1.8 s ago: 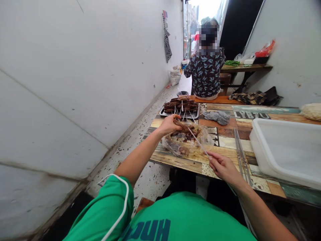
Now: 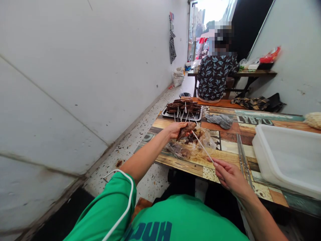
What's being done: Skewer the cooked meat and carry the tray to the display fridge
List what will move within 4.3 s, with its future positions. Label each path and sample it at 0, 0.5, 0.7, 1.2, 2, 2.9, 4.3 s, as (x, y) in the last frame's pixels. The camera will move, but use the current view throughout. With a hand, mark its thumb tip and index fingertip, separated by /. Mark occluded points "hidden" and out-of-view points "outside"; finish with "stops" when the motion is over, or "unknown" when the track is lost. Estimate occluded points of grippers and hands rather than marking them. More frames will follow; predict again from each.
metal skewer: (213, 161) (214, 161) (214, 161) (214, 162) (212, 161) (221, 152) (228, 159)
tapered piece of cooked meat: (187, 130) (187, 130) (188, 131) (192, 132) (195, 133) (210, 137) (216, 144)
left hand: (189, 124)/(192, 124) (189, 125)/(193, 126) (190, 126)/(194, 126) (194, 127)/(198, 127) (196, 130)/(202, 129) (183, 136)/(186, 135) (186, 134)/(186, 131)
right hand: (212, 163)/(205, 158) (213, 163)/(206, 158) (213, 163)/(206, 159) (212, 162)/(205, 158) (209, 157)/(203, 154) (219, 149)/(215, 149) (225, 156)/(221, 155)

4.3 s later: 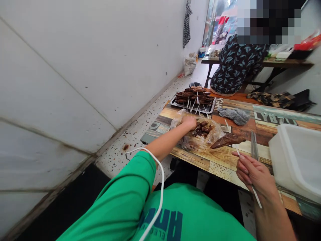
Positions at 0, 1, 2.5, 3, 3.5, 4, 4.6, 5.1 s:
metal skewer: (240, 157) (224, 158) (226, 159) (228, 161) (228, 161) (230, 163) (229, 162) (227, 162)
tapered piece of cooked meat: (228, 140) (211, 142) (213, 145) stops
left hand: (194, 127)/(194, 123) (200, 120)/(204, 120) (202, 115)/(205, 115) (204, 112)/(205, 114) (204, 113)/(205, 115) (204, 117)/(207, 117) (203, 117)/(204, 117) (200, 119)/(204, 119)
right hand: (237, 155)/(232, 153) (223, 157)/(215, 154) (225, 160)/(217, 156) stops

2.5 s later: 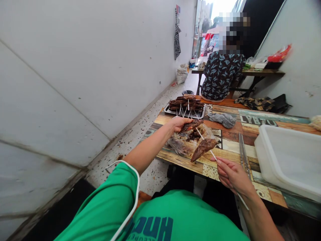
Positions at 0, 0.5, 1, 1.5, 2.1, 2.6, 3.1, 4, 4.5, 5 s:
metal skewer: (217, 161) (219, 162) (219, 162) (221, 164) (220, 163) (218, 163) (222, 165) stops

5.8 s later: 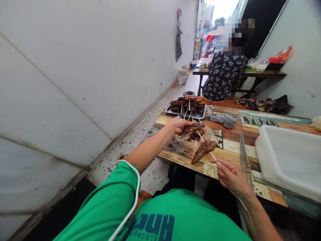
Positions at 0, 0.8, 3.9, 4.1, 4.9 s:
metal skewer: (218, 164) (218, 163) (218, 159) (219, 160) (216, 154)
dark piece of cooked meat: (193, 128) (195, 127) hidden (200, 133) (199, 131)

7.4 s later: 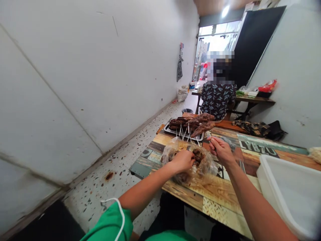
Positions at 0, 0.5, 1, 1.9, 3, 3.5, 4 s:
metal skewer: (213, 139) (196, 123) (199, 124) (204, 127) (189, 127) stops
tapered piece of cooked meat: (203, 129) (189, 117) (192, 118) (197, 120) (185, 120) stops
dark piece of cooked meat: (202, 118) (190, 114) (192, 114) (198, 115) (186, 117) stops
clear plastic bag of meat: (190, 161) (190, 161) (190, 152) (190, 154) (189, 161) (190, 167) (195, 166)
left hand: (195, 160)/(195, 162) (195, 159)/(196, 162) (183, 140)/(186, 145) (175, 133)/(177, 137) (175, 139)/(177, 141) (177, 148)/(179, 149) (186, 159)/(187, 159)
right hand: (210, 139)/(207, 139) (192, 119)/(192, 121) unknown

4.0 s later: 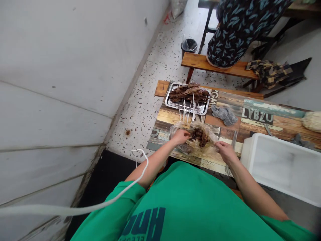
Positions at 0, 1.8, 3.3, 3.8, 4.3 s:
clear plastic bag of meat: (197, 139) (190, 141) (196, 137) stops
metal skewer: hidden hidden hidden (235, 153) (217, 161)
right hand: (213, 141)/(214, 146) (211, 148)/(210, 149) (232, 153)/(232, 154) (235, 152)/(234, 150) (216, 163)/(216, 158)

